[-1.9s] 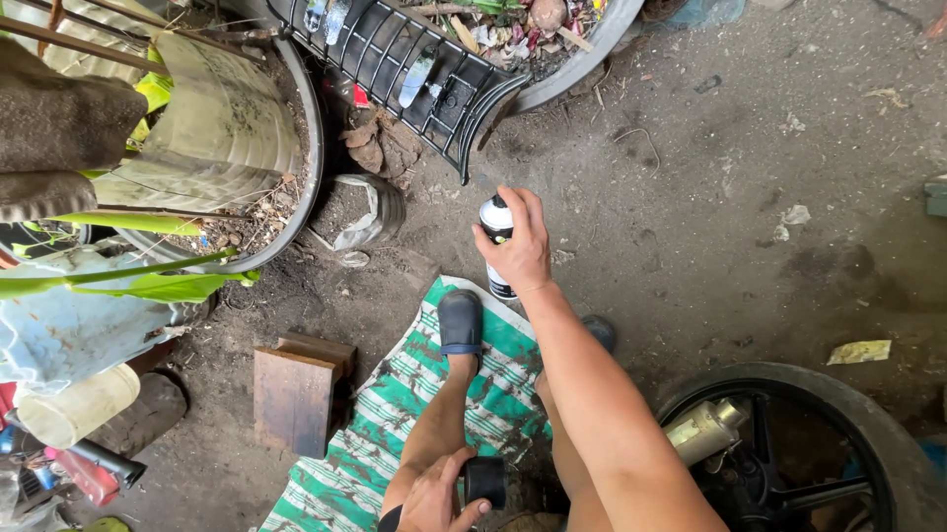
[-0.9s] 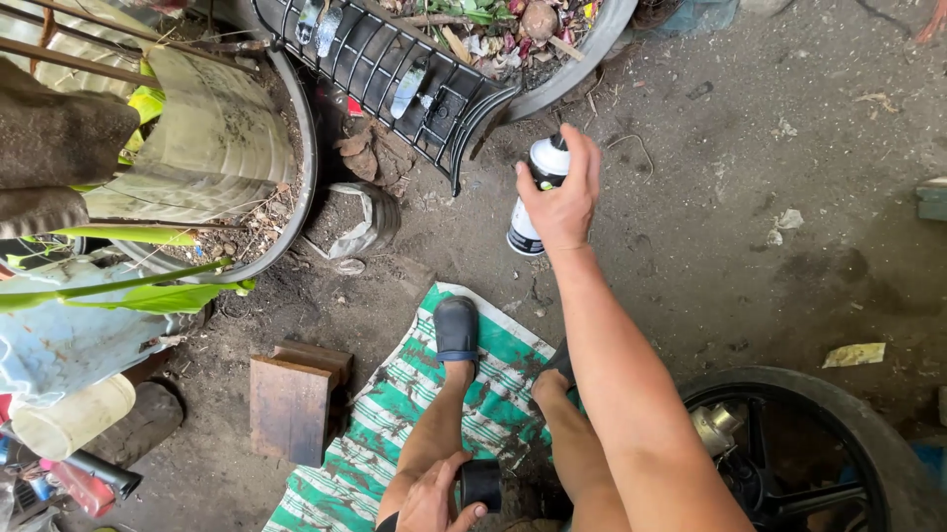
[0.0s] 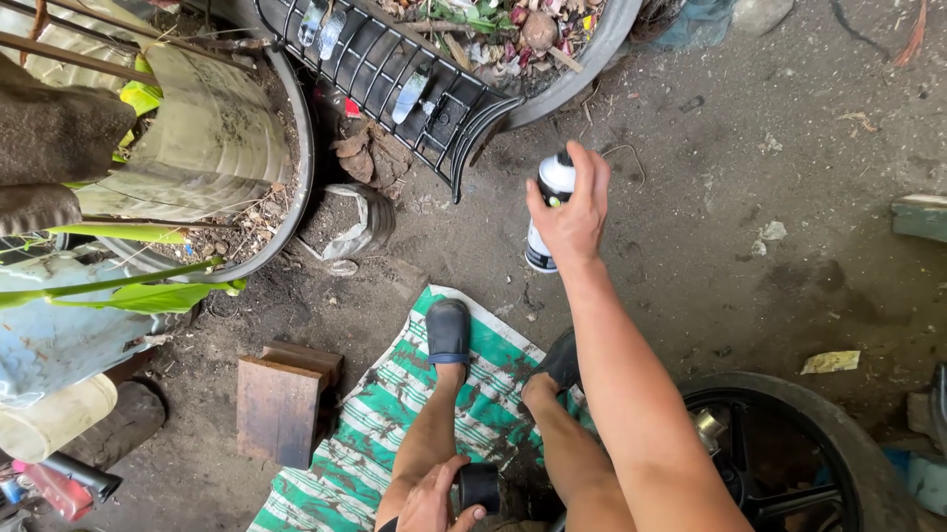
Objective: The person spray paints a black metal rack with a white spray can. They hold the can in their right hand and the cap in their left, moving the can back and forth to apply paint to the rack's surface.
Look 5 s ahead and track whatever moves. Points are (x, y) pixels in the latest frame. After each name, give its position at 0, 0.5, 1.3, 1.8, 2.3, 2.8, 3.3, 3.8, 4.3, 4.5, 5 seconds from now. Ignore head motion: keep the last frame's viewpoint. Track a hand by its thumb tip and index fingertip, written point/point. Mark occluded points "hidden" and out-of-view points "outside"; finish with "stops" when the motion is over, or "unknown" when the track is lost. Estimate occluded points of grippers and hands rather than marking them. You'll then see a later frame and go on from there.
white and black spray can: (550, 211) (540, 208) (465, 258) (357, 333) (417, 41) (366, 66) (400, 50) (561, 53) (646, 108) (642, 120) (613, 113)
black spray can cap: (478, 488) (472, 491) (370, 455) (354, 422) (384, 340) (359, 288) (372, 232) (298, 135) (315, 126) (311, 122) (298, 106)
left hand: (487, 497)/(469, 452) (482, 500)/(463, 456) (372, 462)/(360, 433) (357, 427)/(342, 406) (378, 330)/(375, 347) (346, 277)/(349, 271) (364, 200)/(376, 196) (282, 94)/(291, 103) (306, 81)/(310, 89) (307, 79)/(310, 85) (298, 63)/(298, 72)
right hand: (532, 178)/(568, 148) (518, 172)/(551, 137) (472, 190)/(485, 150) (282, 320)/(280, 274) outside (331, 17)/(332, 3) (359, 2)/outside outside (634, 45)/(627, 57) (632, 64)/(623, 72) (603, 60)/(598, 75)

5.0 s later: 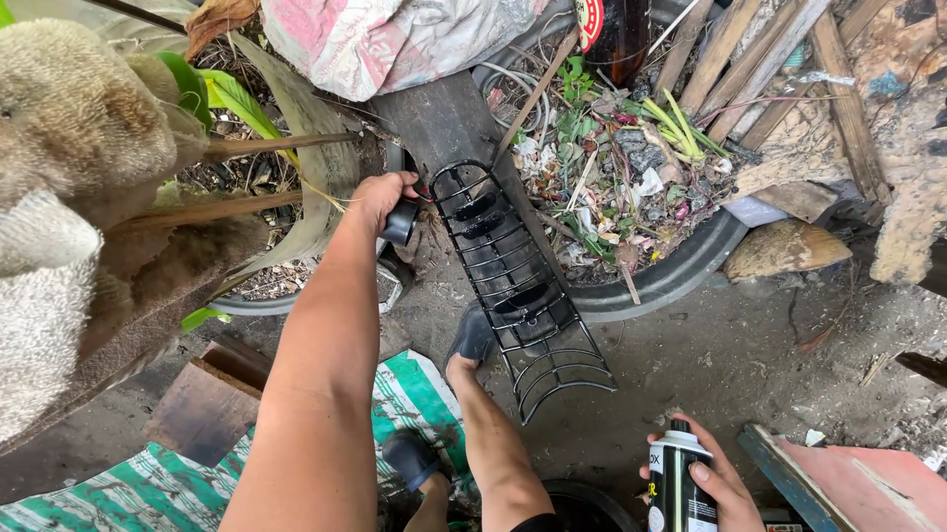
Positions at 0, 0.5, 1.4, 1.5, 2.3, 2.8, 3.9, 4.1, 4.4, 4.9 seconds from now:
white and black spray can: (682, 485) (674, 496) outside outside outside outside outside outside outside outside
black spray can cap: (398, 220) (410, 214) (456, 290) (479, 326) hidden hidden hidden hidden hidden hidden
black metal wire rack: (512, 284) (523, 284) (562, 362) (577, 393) outside outside (578, 463) (574, 466) (584, 431) (617, 424)
left hand: (417, 179)/(415, 189) (429, 177)/(422, 184) (472, 232)/(474, 249) (494, 263)/(490, 298) outside (625, 527)/(594, 487) (496, 461)/(484, 442) (499, 458)/(491, 438) (529, 431)/(521, 412) (583, 437)/(573, 411)
right hand: (697, 456)/(675, 415) (685, 460)/(667, 422) (660, 520)/(655, 472) (658, 531)/(654, 484) outside outside outside outside outside (751, 527)/outside

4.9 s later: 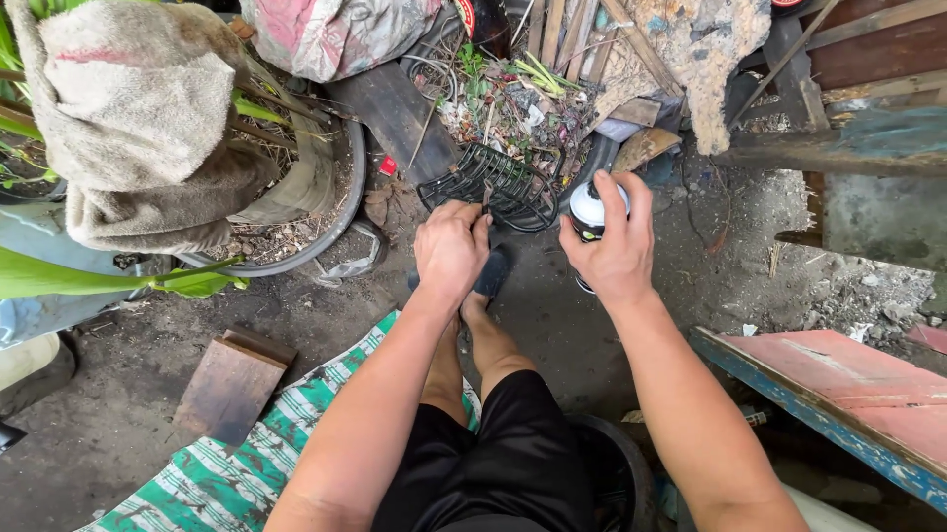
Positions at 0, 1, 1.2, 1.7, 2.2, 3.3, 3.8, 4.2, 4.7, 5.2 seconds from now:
white and black spray can: (595, 231) (582, 271) (578, 281) (570, 257) (517, 274) (555, 258) (549, 255) (548, 262) (516, 269) (464, 286)
black metal wire rack: (494, 186) (485, 205) (473, 213) (466, 210) (470, 205) (505, 177) (502, 176) (503, 175) (480, 187) (451, 202)
left hand: (488, 219)/(483, 213) (462, 236)/(457, 229) (436, 235)/(433, 229) (420, 231)/(415, 224) (437, 229)/(436, 224) (529, 200)/(525, 196) (530, 198)/(527, 197) (524, 201)/(522, 199) (476, 215)/(473, 212) (394, 216)/(395, 214)
right hand: (570, 217)/(599, 176) (559, 255)/(584, 208) (549, 270)/(567, 216) (542, 246)/(560, 193) (492, 282)/(506, 233) (532, 243)/(549, 202) (529, 243)/(546, 202) (528, 246)/(549, 204) (492, 252)/(516, 205) (434, 270)/(460, 218)

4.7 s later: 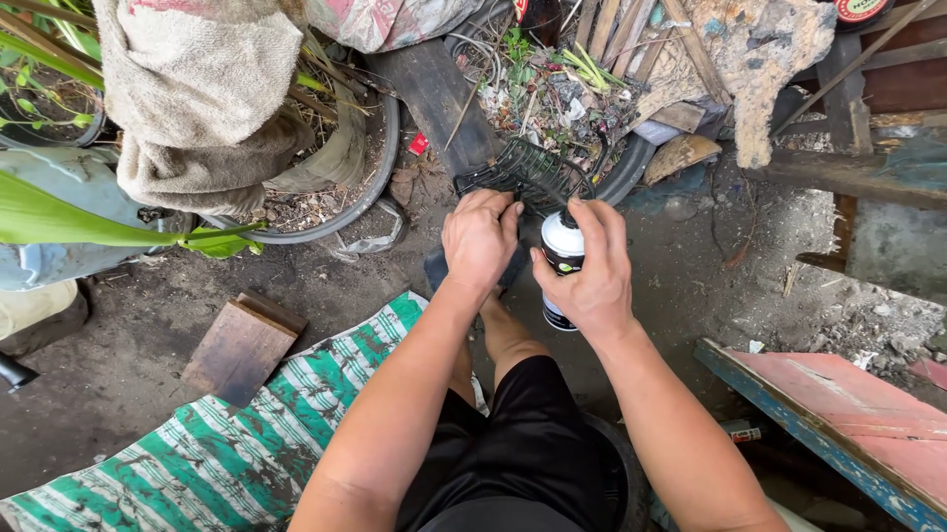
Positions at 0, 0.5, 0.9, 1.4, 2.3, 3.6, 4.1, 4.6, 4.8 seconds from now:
white and black spray can: (562, 266) (508, 278) (493, 270) (545, 285) (567, 173) (576, 211) (595, 245) (552, 263) (591, 280)
black metal wire rack: (525, 177) (492, 190) (484, 192) (486, 196) (506, 211) (491, 245) (491, 259) (488, 271) (487, 274)
left hand: (518, 206)/(515, 203) (434, 198)/(434, 196) (422, 197)/(423, 194) (427, 195)/(425, 193) (456, 246)/(456, 242) (445, 305)/(447, 300) (446, 319)/(447, 315) stops
right hand: (538, 245)/(572, 200) (478, 258)/(513, 208) (464, 249)/(496, 197) (523, 267)/(564, 215) (550, 188)/(526, 156) (558, 222)/(530, 191) (570, 245)/(548, 211) (528, 262)/(505, 232) (566, 277)/(545, 245)

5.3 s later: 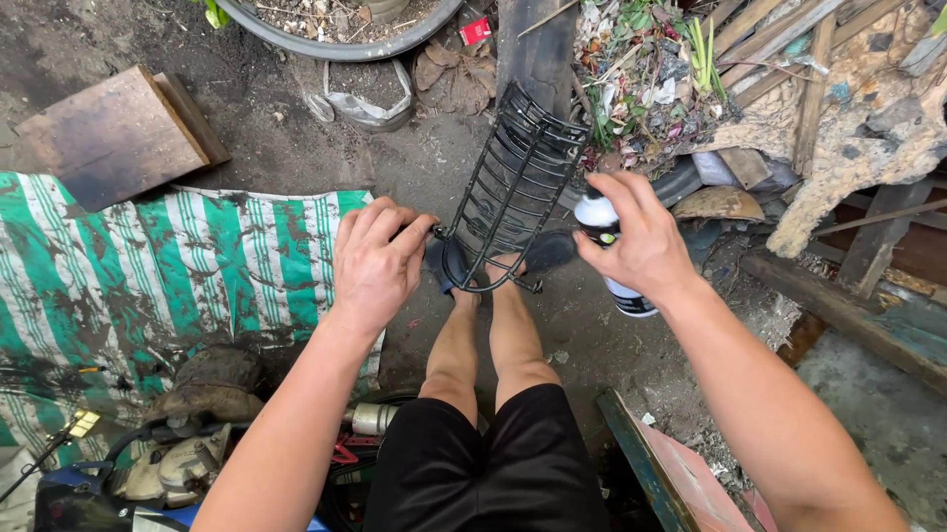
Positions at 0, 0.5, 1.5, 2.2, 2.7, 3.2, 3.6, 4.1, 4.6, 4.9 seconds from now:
white and black spray can: (613, 251) (612, 243) (620, 243) (611, 257) (609, 276) (620, 278) (730, 259) (885, 328) (554, 389) (518, 368)
black metal wire rack: (515, 189) (517, 189) (519, 188) (521, 186) (522, 185) (521, 184) (530, 182) (585, 193) (577, 214) (569, 216)
left hand: (427, 226)/(434, 222) (428, 231)/(435, 226) (432, 230)/(438, 226) (434, 229)/(441, 223) (434, 224)/(441, 221) (434, 224)/(442, 219) (445, 226)/(450, 216) (535, 257)/(532, 252) (531, 286)/(530, 279) (515, 300)/(512, 291)
right hand: (577, 231)/(588, 177) (580, 226)/(590, 173) (593, 227)/(606, 174) (580, 247)/(586, 192) (580, 278)/(573, 227) (592, 277)/(586, 220) (767, 232)/(753, 166) outside (538, 356)/(597, 328) (499, 341)/(549, 318)

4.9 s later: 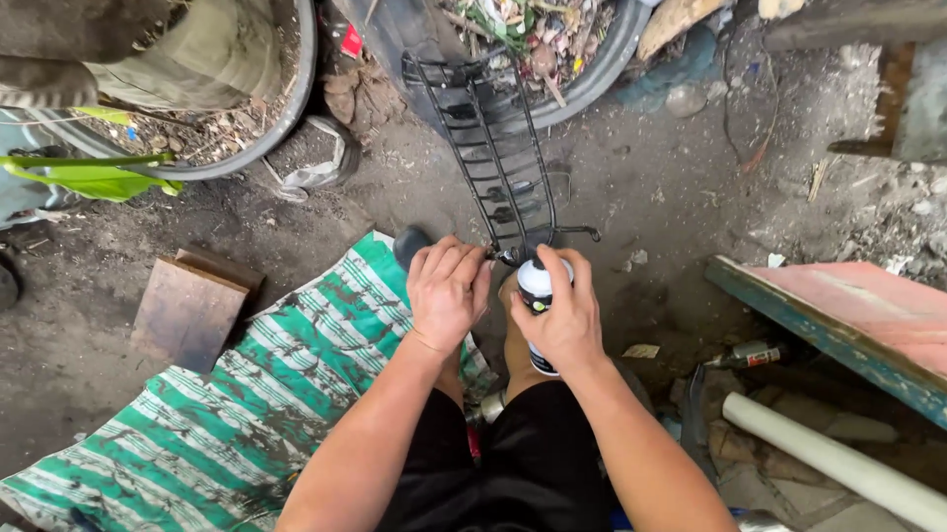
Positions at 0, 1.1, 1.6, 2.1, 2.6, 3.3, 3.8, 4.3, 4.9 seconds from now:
white and black spray can: (543, 310) (518, 307) (588, 349) (631, 255) (487, 219) (486, 207) (469, 209) (464, 165) (473, 100)
black metal wire rack: (488, 152) (480, 154) (470, 161) (435, 161) (413, 155) (411, 162) (412, 157) stops
left hand: (492, 258)/(486, 251) (480, 270)/(479, 265) (458, 270)/(460, 265) (371, 248)/(372, 238) (348, 240)/(349, 233) (352, 246)/(351, 237) (351, 247)/(352, 238) (354, 249)/(354, 239) (354, 254)/(353, 245)
right hand: (517, 296)/(539, 250) (500, 284)/(535, 248) (565, 342)/(622, 294) (664, 232)/(723, 169) (477, 237)/(455, 204) (480, 226)/(453, 192) (464, 232)/(430, 199) (465, 188)/(422, 151) (472, 127)/(430, 83)

